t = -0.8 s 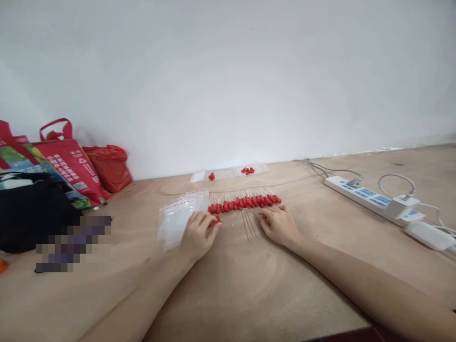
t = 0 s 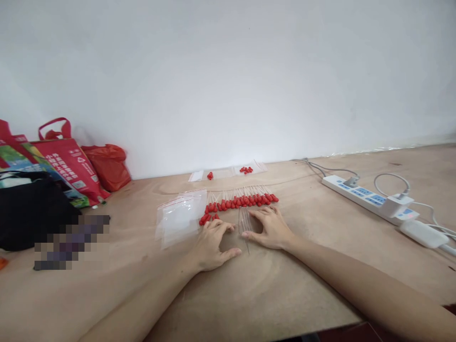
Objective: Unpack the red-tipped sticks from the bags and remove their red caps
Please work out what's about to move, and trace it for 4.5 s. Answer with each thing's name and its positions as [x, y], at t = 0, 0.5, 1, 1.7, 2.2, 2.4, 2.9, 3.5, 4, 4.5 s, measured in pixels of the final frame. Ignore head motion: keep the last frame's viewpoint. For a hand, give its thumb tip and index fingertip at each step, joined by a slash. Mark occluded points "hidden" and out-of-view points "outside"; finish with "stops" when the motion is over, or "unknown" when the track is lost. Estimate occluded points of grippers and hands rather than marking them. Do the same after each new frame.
red cap: hidden hidden [210, 203] [228, 233] [230, 239] [229, 238] [200, 211] [203, 220] hidden hidden
clear stick: hidden hidden [216, 195] [238, 231] [239, 238] [239, 237] [242, 211] hidden hidden hidden
left hand: [237, 249]/[233, 233] [215, 206]/[208, 209] [211, 204]/[206, 208] [230, 236]/[232, 226] [228, 238]/[229, 243] [224, 236]/[226, 240] [201, 213]/[201, 206] [213, 216]/[212, 217] [228, 204]/[220, 209] [220, 205]/[217, 211]
right hand: [245, 234]/[246, 214] [241, 250]/[240, 211] [242, 231]/[244, 209] [241, 233]/[240, 230] [245, 237]/[245, 237] [248, 235]/[248, 235] [249, 215]/[244, 215] [236, 230]/[237, 222] [238, 234]/[238, 221] [246, 222]/[244, 209]

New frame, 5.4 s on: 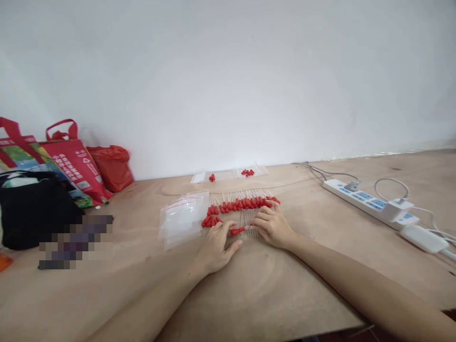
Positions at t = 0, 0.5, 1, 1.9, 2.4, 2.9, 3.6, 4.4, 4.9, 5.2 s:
red cap: [237, 231] [238, 240] [237, 243] [221, 238] [197, 215] [200, 221] hidden hidden hidden hidden
clear stick: [249, 228] [247, 238] [245, 240] [251, 227] [262, 209] hidden hidden hidden hidden hidden
red cap: hidden hidden hidden hidden hidden hidden hidden [228, 214] [231, 231] [231, 233]
clear stick: hidden hidden hidden hidden hidden hidden hidden [239, 207] [242, 228] [239, 233]
left hand: [239, 242]/[238, 229] [235, 241]/[233, 249] [233, 244]/[230, 253] [222, 240]/[221, 251] [196, 216]/[197, 211] [198, 217]/[195, 213] [238, 209]/[240, 202] [226, 218]/[231, 213] [225, 237]/[231, 230] [230, 236]/[235, 230]
right hand: [251, 226]/[250, 226] [250, 236]/[251, 238] [250, 238]/[250, 241] [255, 226]/[255, 231] [269, 212]/[261, 211] [254, 224]/[257, 219] [243, 246]/[238, 227] [250, 228]/[247, 213] [248, 229]/[243, 228] [246, 235]/[243, 234]

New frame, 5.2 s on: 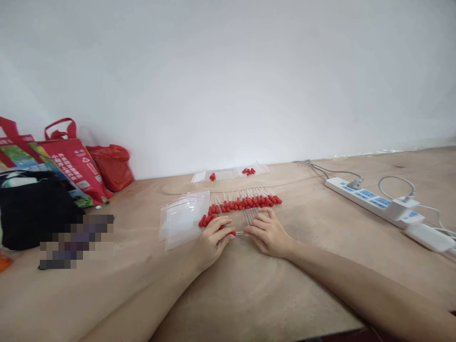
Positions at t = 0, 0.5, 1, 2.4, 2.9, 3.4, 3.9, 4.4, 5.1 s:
red cap: [232, 233] [233, 240] [196, 214] [201, 218] stops
clear stick: [240, 233] [242, 238] [256, 210] hidden hidden hidden hidden hidden hidden
red cap: hidden hidden hidden hidden [233, 206] [242, 233] [242, 238] [237, 238] [192, 208]
clear stick: hidden hidden hidden hidden [241, 197] [252, 231] [252, 236] [250, 236] [266, 213]
left hand: [232, 235]/[236, 230] [231, 240]/[231, 244] [197, 215]/[201, 213] [254, 205]/[252, 198] [238, 203]/[242, 202] [233, 237]/[240, 236] [239, 237]/[242, 240] [230, 236]/[235, 240] [194, 212]/[191, 206]
right hand: [247, 234]/[244, 233] [251, 237]/[250, 239] [264, 213]/[258, 212] [265, 215]/[260, 213] [265, 210]/[262, 205] [258, 233]/[252, 224] [259, 235]/[257, 235] [263, 234]/[261, 235] [273, 215]/[266, 213]

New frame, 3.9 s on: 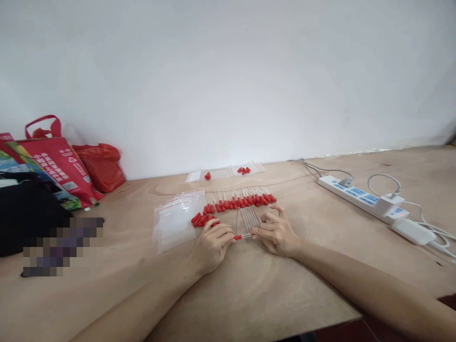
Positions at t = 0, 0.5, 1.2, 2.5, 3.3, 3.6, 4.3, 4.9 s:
red cap: [237, 237] [233, 238] [187, 208] hidden hidden hidden hidden hidden
clear stick: [247, 236] [245, 236] [261, 212] hidden hidden hidden hidden hidden
red cap: hidden hidden hidden hidden [237, 226] [239, 231] [224, 221] [200, 211]
clear stick: hidden hidden hidden hidden [247, 225] [247, 230] [261, 211] hidden
left hand: [234, 237]/[237, 239] [225, 236]/[230, 240] [189, 213]/[186, 207] [205, 206]/[201, 209] [239, 228]/[239, 227] [241, 232]/[240, 232] [221, 222]/[226, 221] [201, 213]/[197, 210]
right hand: [254, 235]/[252, 235] [258, 233]/[256, 234] [268, 214]/[261, 212] [268, 207]/[265, 209] [251, 226]/[245, 223] [253, 229]/[250, 231] [267, 212]/[263, 214] [264, 217]/[260, 215]

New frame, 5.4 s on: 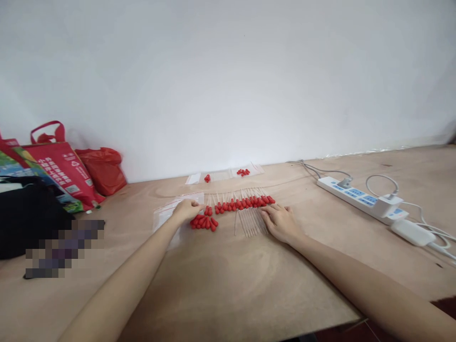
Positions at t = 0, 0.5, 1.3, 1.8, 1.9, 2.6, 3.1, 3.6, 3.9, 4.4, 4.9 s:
red cap: [207, 212] [217, 220] [234, 233] [235, 240] [234, 240] [190, 209] [192, 217] hidden hidden hidden hidden
clear stick: [208, 200] [207, 190] [243, 232] [244, 239] [243, 239] [255, 215] hidden hidden hidden hidden hidden
red cap: hidden [211, 211] [211, 211] [211, 211] [211, 211] [211, 211] [211, 211] [217, 217] [220, 221] [227, 227] [233, 231]
clear stick: hidden hidden [211, 201] [211, 201] [211, 201] [211, 201] [211, 201] [210, 196] [210, 192] [239, 223] [240, 230]
left hand: [204, 206]/[199, 211] [208, 200]/[205, 202] [236, 235]/[238, 229] [233, 239]/[234, 247] [229, 238]/[230, 245] [189, 210]/[185, 205] [188, 211]/[190, 214] [212, 209]/[208, 211] [210, 203]/[207, 205] [230, 230]/[228, 229] [237, 235]/[237, 229]
right hand: [264, 212]/[260, 212] [266, 210]/[263, 210] [249, 233]/[246, 231] [251, 240]/[250, 241] [254, 238]/[253, 239] [260, 214]/[255, 214] [251, 226]/[251, 220] [262, 213]/[259, 213] [257, 219]/[253, 215] [260, 215]/[254, 206] [247, 231]/[240, 228]

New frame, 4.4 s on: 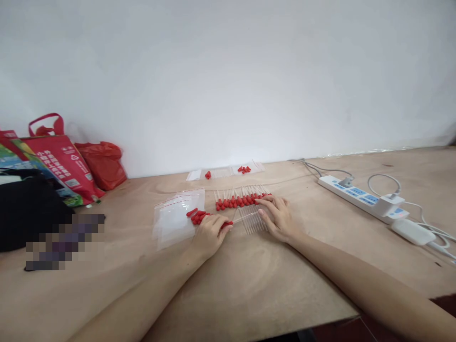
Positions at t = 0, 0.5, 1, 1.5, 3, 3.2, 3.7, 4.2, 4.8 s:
red cap: [228, 223] [234, 227] [235, 234] [198, 207] hidden hidden hidden hidden hidden
clear stick: [241, 219] [242, 226] [243, 233] [254, 210] hidden hidden hidden hidden hidden
red cap: hidden hidden hidden hidden hidden [231, 198] [231, 221] [241, 228] [237, 233]
clear stick: hidden hidden hidden hidden hidden [234, 191] [241, 207] [250, 224] [247, 231]
left hand: [231, 226]/[229, 225] [238, 232]/[238, 226] [235, 234]/[234, 237] [194, 211]/[199, 205] [242, 200]/[241, 200] [235, 197]/[236, 197] [228, 227]/[233, 224] [233, 234]/[240, 233] [236, 236]/[236, 240]
right hand: [261, 212]/[255, 203] [248, 227]/[241, 225] [249, 231]/[245, 233] [260, 212]/[255, 210] [266, 203]/[263, 206] [270, 202]/[268, 203] [264, 207]/[260, 204] [256, 223]/[249, 217] [255, 230]/[252, 232]

